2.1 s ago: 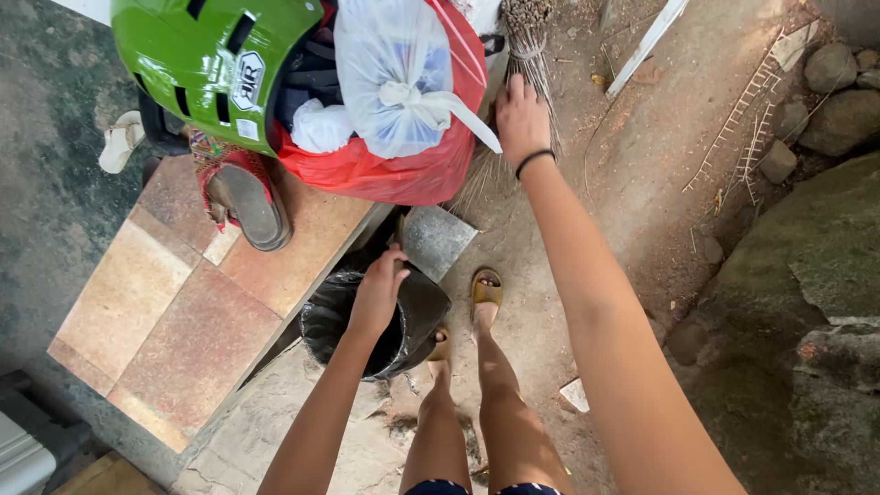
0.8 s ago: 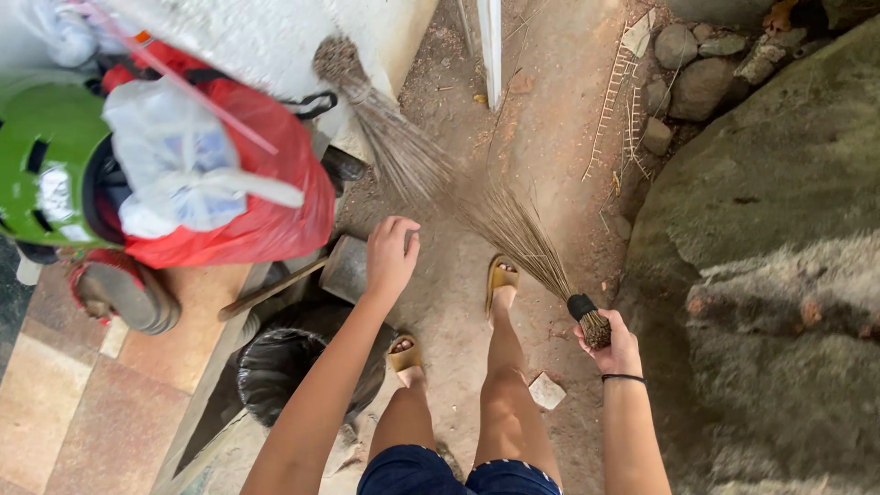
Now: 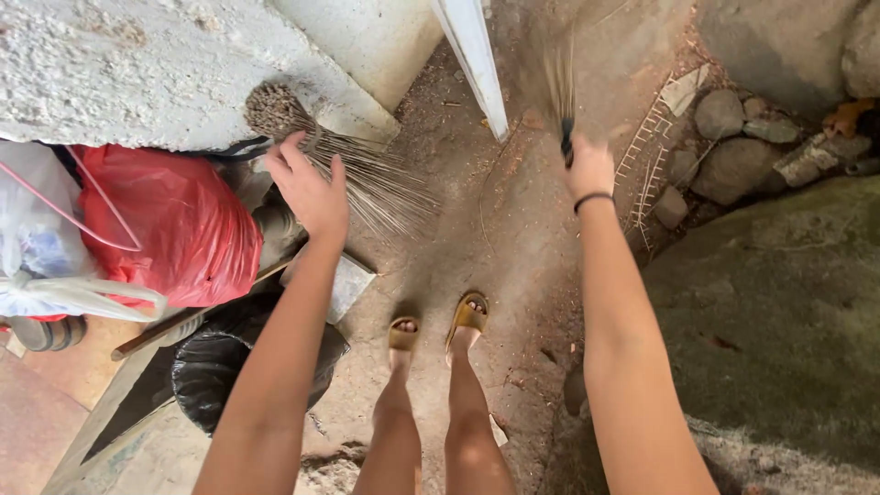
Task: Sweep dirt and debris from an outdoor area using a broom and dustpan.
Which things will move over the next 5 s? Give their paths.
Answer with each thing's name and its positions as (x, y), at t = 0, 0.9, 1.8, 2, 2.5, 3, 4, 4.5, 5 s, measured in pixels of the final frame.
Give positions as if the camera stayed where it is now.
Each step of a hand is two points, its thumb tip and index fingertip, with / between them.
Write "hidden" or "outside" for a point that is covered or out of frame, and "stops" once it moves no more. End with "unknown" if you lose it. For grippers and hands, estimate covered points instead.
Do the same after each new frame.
stick broom with black binding: (562, 103) (511, 240) (448, 153) (417, 152) (409, 180) (459, 218) (461, 174) (458, 155) (485, 260)
thick gray stick broom: (337, 154) (360, 270) (299, 284) (297, 286) (291, 280) (298, 269) (334, 150) (339, 150) (370, 143)
left hand: (340, 161)/(300, 135) (361, 284)/(331, 261) (292, 300)/(254, 282) (294, 304)/(257, 283) (291, 297)/(255, 276) (295, 289)/(271, 264) (353, 159)/(309, 145) (357, 152)/(268, 158) (381, 130)/(304, 110)
right hand: (559, 167)/(574, 138) (510, 313)/(522, 286) (462, 182)/(476, 168) (438, 191)/(437, 174) (426, 200)/(428, 178) (492, 290)/(491, 264) (482, 240)/(490, 213) (466, 223)/(476, 192) (494, 311)/(512, 293)

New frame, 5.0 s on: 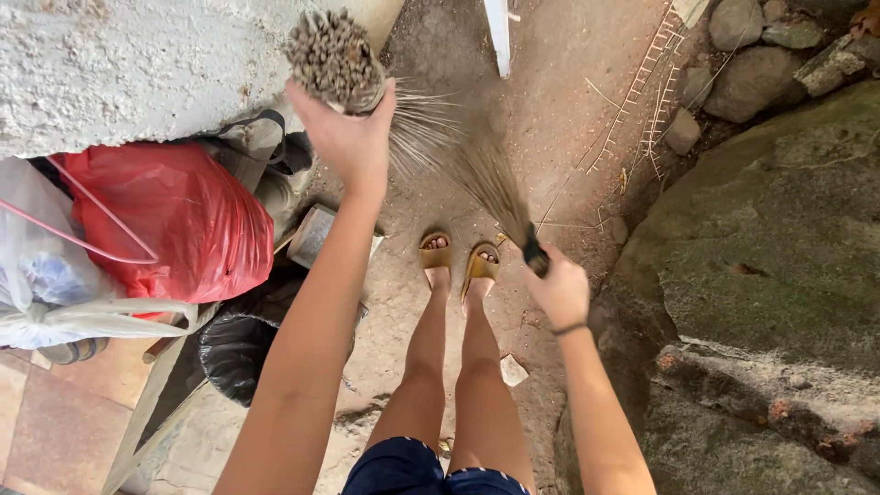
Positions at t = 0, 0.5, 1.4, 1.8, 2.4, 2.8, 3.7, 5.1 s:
stick broom with black binding: (509, 213) (549, 183) (587, 240) (559, 239) (623, 210) (705, 233) (628, 383) (538, 465)
thick gray stick broom: (378, 99) (362, 46) (365, 34) stops
left hand: (393, 82)/(301, 68) (354, 43)/(266, 49) (359, 97)/(305, 66) (433, 216)/(403, 188) (484, 240)/(474, 212) (488, 237)/(483, 217) (459, 312)/(458, 298) (454, 380)/(457, 366)
right hand: (526, 266)/(541, 244) (550, 264)/(568, 236) (594, 316)/(612, 288) (549, 300)/(570, 281) (621, 257)/(640, 242) (739, 302)/(762, 281) (644, 492)/(679, 479) outside

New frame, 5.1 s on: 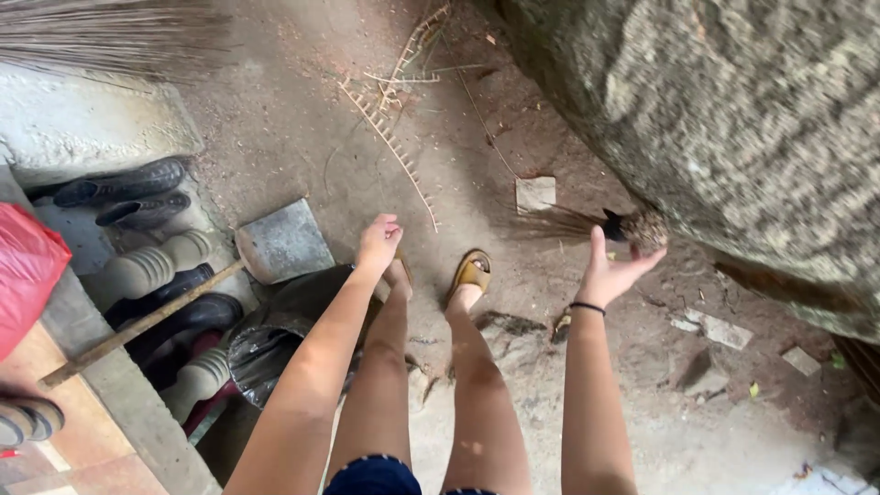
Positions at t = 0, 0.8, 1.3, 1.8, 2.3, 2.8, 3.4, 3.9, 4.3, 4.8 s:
stick broom with black binding: (584, 224) (527, 216) stops
bunch of dry twigs: (389, 117) (389, 117) (393, 80) (406, 94) (409, 113) (396, 93) (357, 117) (230, 214) (253, 377) (287, 468)
left hand: (400, 227)/(393, 215) (362, 130)/(357, 117) (404, 109)/(380, 64) (396, 106)/(387, 93) (399, 110)/(397, 108) (398, 94)/(398, 95) (370, 131)/(379, 128) (307, 218)/(297, 214) (305, 345)/(287, 345) (317, 436)/(312, 432)
right hand: (593, 228)/(664, 249) (401, 162)/(406, 155) (401, 167)/(404, 162) (449, 127)/(450, 110) (471, 120)/(481, 105) (410, 107)/(415, 109) (379, 155)/(380, 147) (295, 263)/(295, 222) (402, 280)/(395, 263) (348, 346)/(338, 337)

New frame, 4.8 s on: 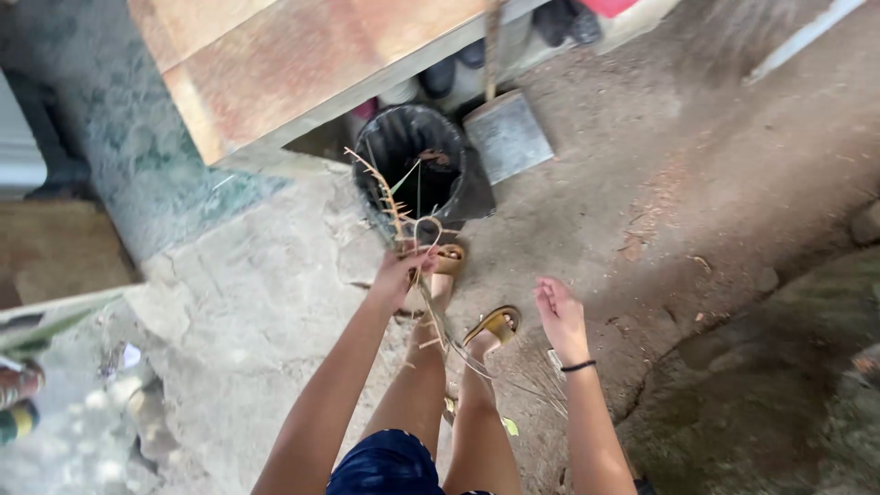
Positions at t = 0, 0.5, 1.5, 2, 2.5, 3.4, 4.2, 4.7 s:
stick broom with black binding: (561, 382) (561, 382) (561, 382) (561, 382) (561, 382) (561, 382) (561, 382) (598, 414)
bunch of dry twigs: (406, 241) (427, 211) (431, 162) (423, 167) (421, 145) (427, 162) (409, 141) (409, 141)
left hand: (422, 253)/(419, 244) (437, 203)/(443, 206) (376, 161)/(379, 157) (387, 196)/(385, 183) (386, 170)/(374, 145) (402, 184)/(404, 170) (454, 183)/(454, 183) (561, 330)/(586, 305)
right hand: (539, 292)/(541, 279) (468, 233)/(460, 236) (455, 187)/(460, 183) (438, 196)/(446, 187) (411, 210)/(422, 177) (416, 212)/(426, 203) (536, 181)/(535, 175) (607, 430)/(632, 426)

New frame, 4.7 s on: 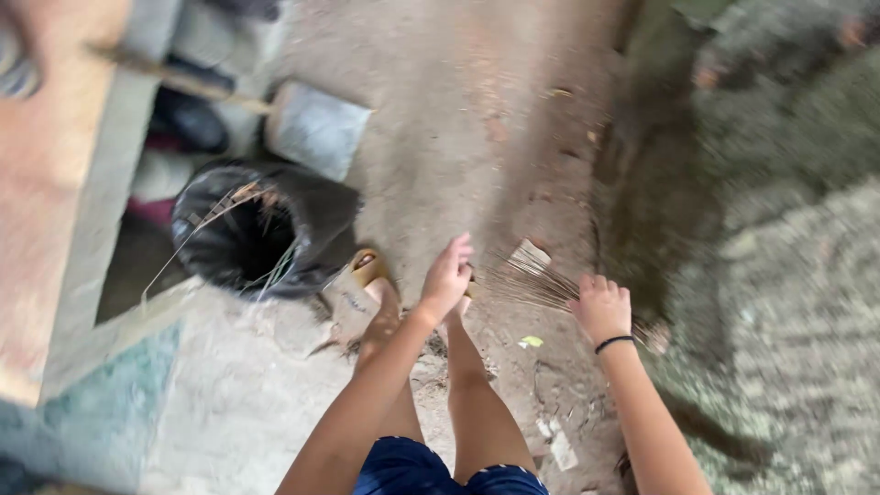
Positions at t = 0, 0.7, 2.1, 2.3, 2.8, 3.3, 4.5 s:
stick broom with black binding: (567, 290) (539, 271) (482, 120) (464, 53) (491, 169) (451, 62) (431, 12)
metal dustpan with wooden handle: (318, 129) (318, 129) (319, 116) (336, 111) (383, 166) (383, 168) (373, 176)
left hand: (463, 265)/(462, 230) (479, 250)/(480, 238) (217, 63)/(193, 48) (246, 90)/(225, 93) (388, 165)/(365, 174) (379, 166)/(355, 172) (354, 197)/(337, 210)
right hand: (569, 305)/(584, 284) (620, 334)/(636, 318) (481, 88)/(480, 72) outside (492, 126)/(485, 117) (460, 51)/(452, 46) outside

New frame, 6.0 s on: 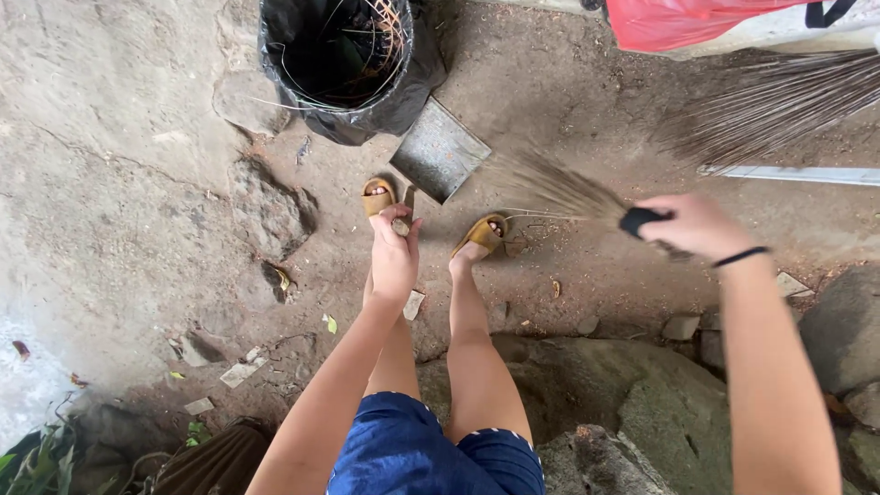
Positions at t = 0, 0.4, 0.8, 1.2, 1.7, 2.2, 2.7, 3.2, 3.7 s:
stick broom with black binding: (591, 201) (533, 192) (504, 77) (505, 74) (556, 90) (603, 101) (590, 131) (552, 237) (486, 264)
metal dustpan with wooden handle: (440, 150) (429, 152) (416, 156) (414, 154) (415, 158) (424, 158) (431, 160) (441, 162) (457, 165)
right hand: (633, 236)/(623, 222) (545, 249)/(550, 220) (524, 139)/(527, 121) (535, 111)/(544, 110) (571, 129)/(571, 117) (611, 161)/(619, 139) (585, 206)/(596, 185) (596, 299)/(599, 258) (497, 336)/(509, 295)

